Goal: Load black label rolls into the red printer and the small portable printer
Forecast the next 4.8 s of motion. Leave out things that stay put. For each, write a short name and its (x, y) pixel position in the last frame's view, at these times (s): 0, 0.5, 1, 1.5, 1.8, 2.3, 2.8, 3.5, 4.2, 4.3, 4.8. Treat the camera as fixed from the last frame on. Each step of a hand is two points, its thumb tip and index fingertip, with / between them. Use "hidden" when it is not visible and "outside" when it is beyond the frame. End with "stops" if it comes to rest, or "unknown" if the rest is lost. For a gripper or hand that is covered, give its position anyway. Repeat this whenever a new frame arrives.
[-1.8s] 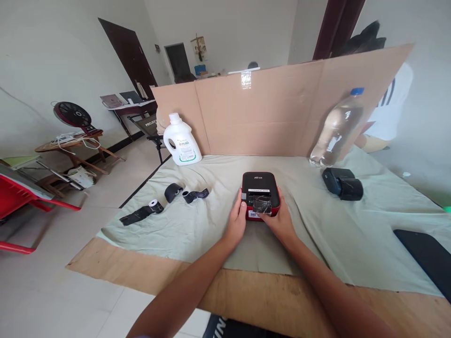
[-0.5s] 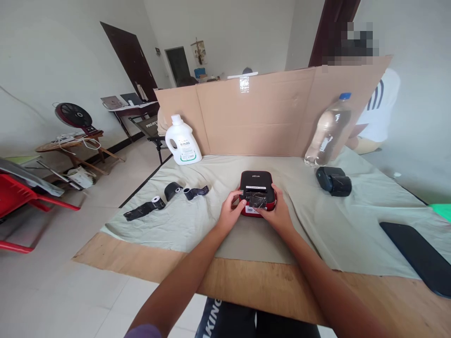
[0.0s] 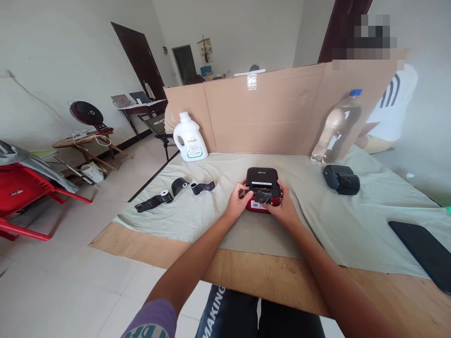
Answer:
black label roll: (263, 196) (263, 196) (263, 196) (261, 187) (264, 184) (254, 176) (215, 170) (179, 191) (185, 197) stops
left hand: (253, 191)/(247, 191) (252, 193)/(249, 190) (251, 193)/(249, 189) (252, 193)/(248, 180) (252, 193)/(250, 181) (252, 194)/(251, 183) (252, 194)/(253, 188) (254, 192)/(251, 182) stops
right hand: (262, 203)/(277, 180) (261, 201)/(278, 178) (262, 201)/(277, 179) (267, 179)/(263, 178) (263, 186)/(259, 185) (255, 173)/(258, 172) (216, 169)/(215, 168) (179, 197)/(178, 194) (198, 188)/(195, 182) (198, 188)/(196, 183) (197, 174)/(203, 174)

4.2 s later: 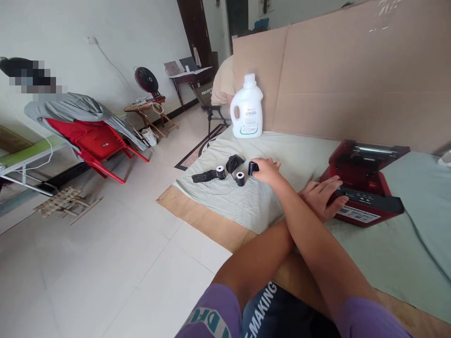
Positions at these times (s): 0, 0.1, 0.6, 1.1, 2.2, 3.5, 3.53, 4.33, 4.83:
red and black label printer: (363, 193) (364, 194) (364, 192) (372, 197) (372, 196) (364, 194) stops
black label roll: (253, 169) (253, 169) (266, 166) (365, 184) (372, 191) hidden hidden hidden hidden
left hand: (348, 198)/(347, 182) (347, 197)/(347, 181) (347, 199)/(347, 183) (341, 198)/(348, 186) (358, 214)/(372, 204) (348, 210)/(346, 182) stops
right hand: (255, 172)/(251, 165) (255, 172)/(252, 166) (266, 156)/(271, 158) (369, 170)/(370, 183) (411, 158)/(391, 162) (394, 193)/(390, 174) (393, 193)/(390, 174) (399, 191)/(390, 175) (394, 192)/(387, 174)

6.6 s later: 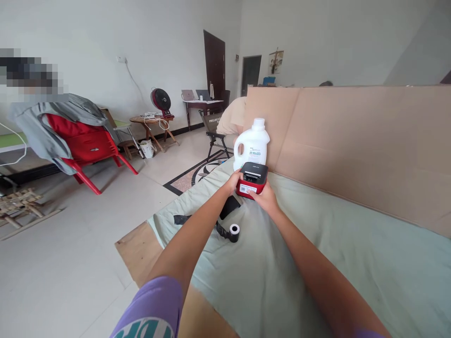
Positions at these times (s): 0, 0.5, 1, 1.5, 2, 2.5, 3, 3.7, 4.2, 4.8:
small black portable printer: outside outside outside (377, 295) (363, 294) (361, 291) (363, 293) (359, 290) stops
left hand: (246, 178)/(249, 169) (325, 253)/(333, 241) outside/(398, 333) (336, 281)/(326, 247) (331, 289)/(339, 262) (324, 285)/(338, 263) (323, 284)/(340, 265) (324, 280)/(339, 265) (321, 275)/(338, 265) (323, 277)/(342, 267)
right hand: (249, 190)/(259, 176) (413, 290)/(407, 274) outside (359, 282)/(376, 268) (357, 279)/(379, 262) (412, 296)/(395, 267) (412, 294)/(394, 267) (414, 294)/(391, 264) (413, 292)/(389, 264) (409, 289)/(386, 264)

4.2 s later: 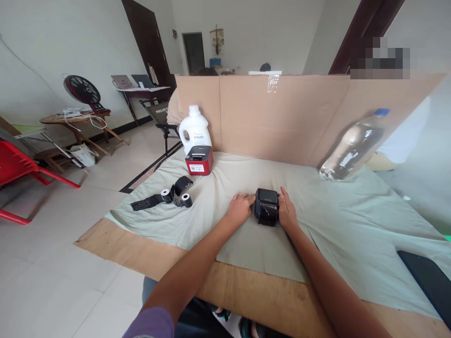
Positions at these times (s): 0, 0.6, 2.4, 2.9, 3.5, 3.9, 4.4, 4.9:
left hand: (247, 206)/(257, 198) (247, 207)/(258, 198) (252, 206)/(256, 187) (250, 210)/(259, 193) (252, 213)/(258, 197) (251, 213)/(258, 198) (251, 212)/(256, 204) (250, 212)/(257, 203)

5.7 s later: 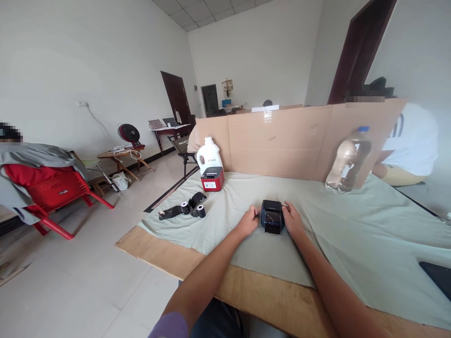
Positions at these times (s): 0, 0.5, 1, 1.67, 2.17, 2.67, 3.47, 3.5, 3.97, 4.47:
black label roll: hidden hidden (272, 211) (271, 209) (269, 196) (246, 200) (208, 186) (206, 188) (207, 197) hidden
left hand: (254, 219)/(258, 214) (264, 215)/(260, 211) (264, 215)/(259, 211) (264, 215)/(259, 211) (247, 202)/(246, 203) (247, 202)/(245, 196) (244, 205)/(242, 200) (244, 205)/(241, 199) (244, 205)/(240, 198) (238, 202)/(234, 193)
right hand: (284, 206)/(283, 201) (289, 207)/(287, 201) (283, 204)/(279, 201) (270, 213)/(270, 209) (271, 190)/(271, 190) (250, 204)/(248, 201) (211, 192)/(210, 184) (210, 195)/(209, 188) (207, 200)/(208, 189) (191, 197)/(191, 192)

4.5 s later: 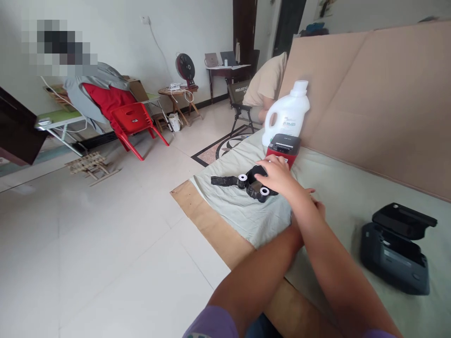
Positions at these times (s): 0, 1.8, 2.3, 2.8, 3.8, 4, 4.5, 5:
small black portable printer: (396, 253) (396, 253) (396, 253) (396, 253) (396, 253) (396, 253) (394, 256) (382, 246)
black label roll: (242, 181) (327, 203) (373, 222) (360, 232) (360, 239) (355, 236) (392, 237) (387, 234)
left hand: (322, 205)/(319, 189) (312, 194)/(329, 194) unknown
right hand: (256, 175)/(255, 166) (329, 211)/(323, 203) (385, 226)/(378, 194) (364, 234)/(348, 214) (373, 247)/(365, 239) (378, 244)/(376, 242) (409, 242)/(391, 230) (401, 236)/(400, 228)

